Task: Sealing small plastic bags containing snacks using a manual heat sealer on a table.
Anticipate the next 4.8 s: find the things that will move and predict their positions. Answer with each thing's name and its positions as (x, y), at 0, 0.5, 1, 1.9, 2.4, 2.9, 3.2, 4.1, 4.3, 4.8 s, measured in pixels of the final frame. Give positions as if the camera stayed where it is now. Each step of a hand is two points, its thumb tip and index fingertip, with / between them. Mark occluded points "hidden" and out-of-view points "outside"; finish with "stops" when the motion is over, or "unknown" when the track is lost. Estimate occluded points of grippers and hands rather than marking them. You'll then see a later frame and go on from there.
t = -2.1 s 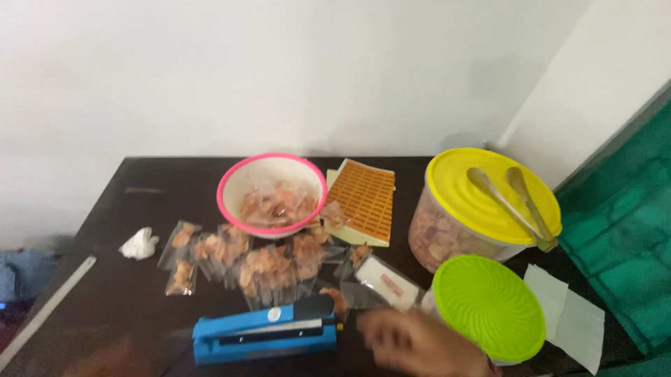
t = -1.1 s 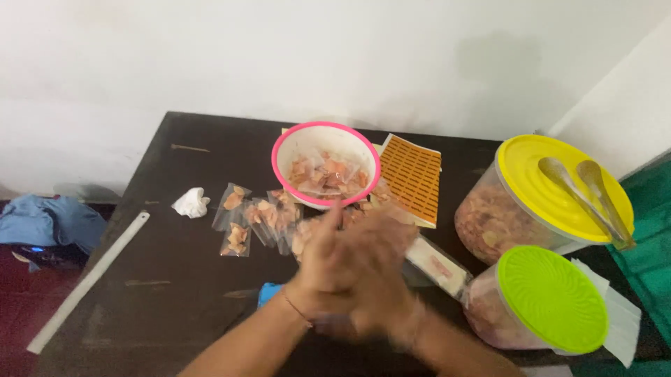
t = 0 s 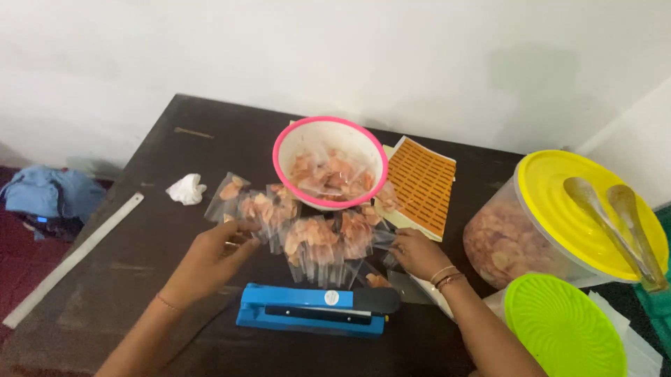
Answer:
crumpled white tissue: (187, 190) (187, 190) (187, 190) (273, 174) (384, 253) (363, 248) (368, 244) (351, 227) (268, 166) (156, 148)
left hand: (252, 244)/(259, 224) (212, 250)/(208, 238) (201, 226)/(196, 211) (267, 176)/(270, 174) (364, 256)/(386, 231) (358, 240)/(384, 230) (365, 252)/(388, 217) (349, 229)/(356, 217) (281, 169)/(285, 162) (167, 158)/(159, 133)
right hand: (392, 250)/(391, 245) (383, 259)/(380, 240) (387, 246)/(388, 222) (409, 236)/(404, 222) (396, 244)/(395, 248) (373, 257)/(387, 229) (383, 247)/(385, 230) (396, 259)/(388, 234) (403, 245)/(400, 235) (377, 256)/(378, 243)

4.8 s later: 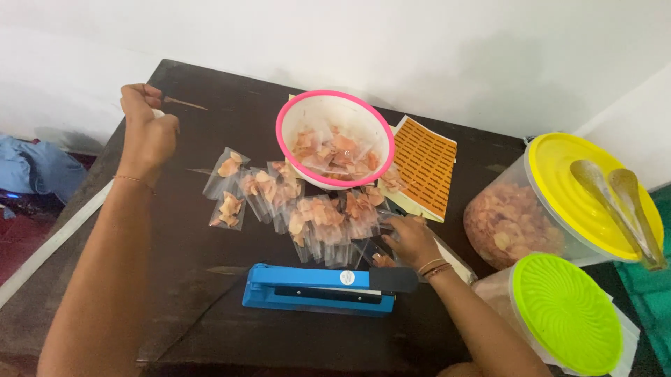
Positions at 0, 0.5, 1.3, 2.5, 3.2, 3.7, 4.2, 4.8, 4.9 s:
crumpled white tissue: (157, 114) (187, 123) hidden (186, 200) stops
small clear bag of chips: hidden hidden (459, 227) (367, 327) (367, 325) (363, 337) (360, 347) (355, 343) (355, 342)
left hand: (165, 126)/(155, 98) (187, 132)/(192, 117) (220, 174)/(224, 142) (348, 307)/(342, 322) (352, 327)/(347, 336) (353, 326)/(348, 304) (347, 326)/(343, 335) (340, 324)/(339, 337) (338, 323)/(338, 334)
right hand: (383, 236)/(384, 223) (378, 222)/(379, 220) (485, 215)/(484, 219) (387, 310)/(387, 308) (387, 333)/(384, 325) (378, 333)/(375, 330) (379, 335)/(385, 330) (375, 331)/(376, 333) (374, 331)/(374, 332)

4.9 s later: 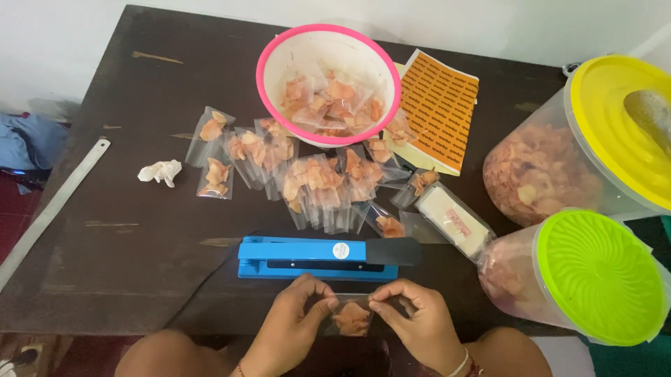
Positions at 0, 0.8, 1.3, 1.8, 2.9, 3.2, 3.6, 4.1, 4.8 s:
small clear bag of chips: (351, 315) (350, 301) (343, 295) (338, 291) stops
left hand: (333, 297)/(333, 308) (355, 294)/(352, 288) (344, 287)/(344, 282) (338, 279)/(338, 275) stops
right hand: (372, 304)/(373, 304) (370, 283)/(370, 279) (372, 278)/(363, 276) (432, 264)/(435, 250) (370, 277)/(384, 260) (363, 276)/(372, 250) (367, 273)/(369, 245) stops

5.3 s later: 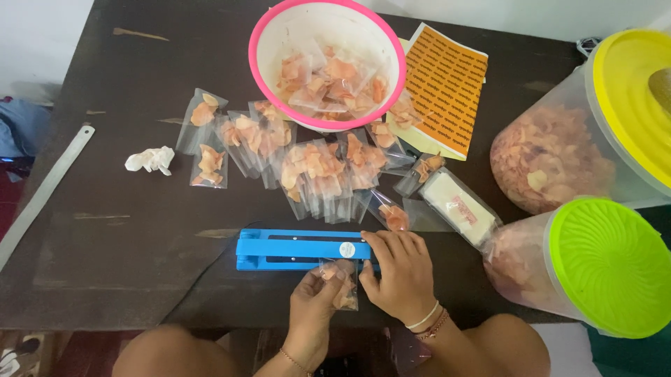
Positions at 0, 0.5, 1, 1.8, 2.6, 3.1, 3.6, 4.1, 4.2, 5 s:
right hand: (368, 261)/(363, 236) (367, 260)/(363, 237) (367, 260)/(364, 237) (365, 256)/(365, 236) (365, 258)/(365, 234) (365, 260)/(364, 236) (369, 259)/(364, 235) (419, 266)/(416, 236) (423, 264)/(419, 234) (421, 263)/(411, 236)

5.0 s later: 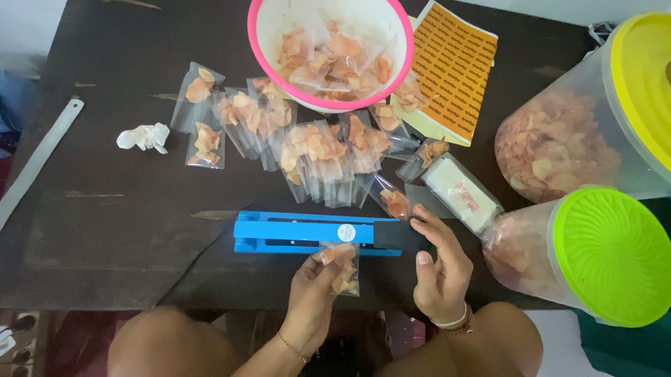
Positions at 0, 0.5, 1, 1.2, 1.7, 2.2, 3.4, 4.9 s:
right hand: (423, 251)/(414, 223) (423, 250)/(413, 223) (414, 240)/(409, 219) (414, 241)/(409, 220) (416, 255)/(418, 223) (411, 246)/(417, 218) (412, 246)/(415, 220) (373, 239)/(374, 217)

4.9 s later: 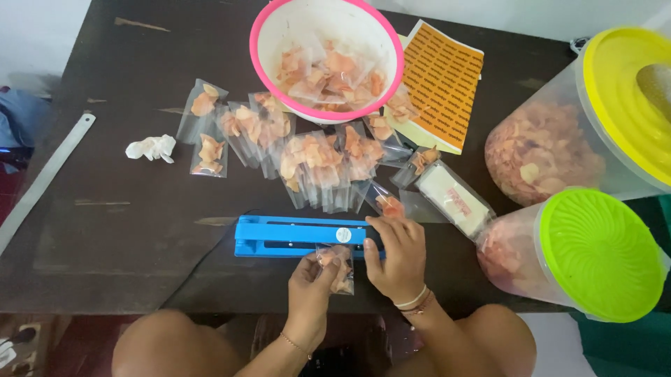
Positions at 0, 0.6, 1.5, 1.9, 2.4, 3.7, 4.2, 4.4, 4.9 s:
small clear bag of chips: (335, 269) (338, 269) (367, 289) (375, 295) (375, 298) (368, 286) stops
left hand: (338, 258)/(336, 254) (342, 254)/(336, 254) (368, 295)/(364, 287) (371, 299)/(368, 296) (367, 302)/(367, 298) (359, 294)/(360, 289) (358, 295)/(359, 289) (356, 295)/(357, 291) (353, 291)/(352, 287)
right hand: (367, 239)/(368, 219) (407, 255)/(401, 222) (428, 278)/(430, 260) (394, 293)/(400, 285) (396, 298)/(398, 293) (565, 315)/(583, 308) unknown

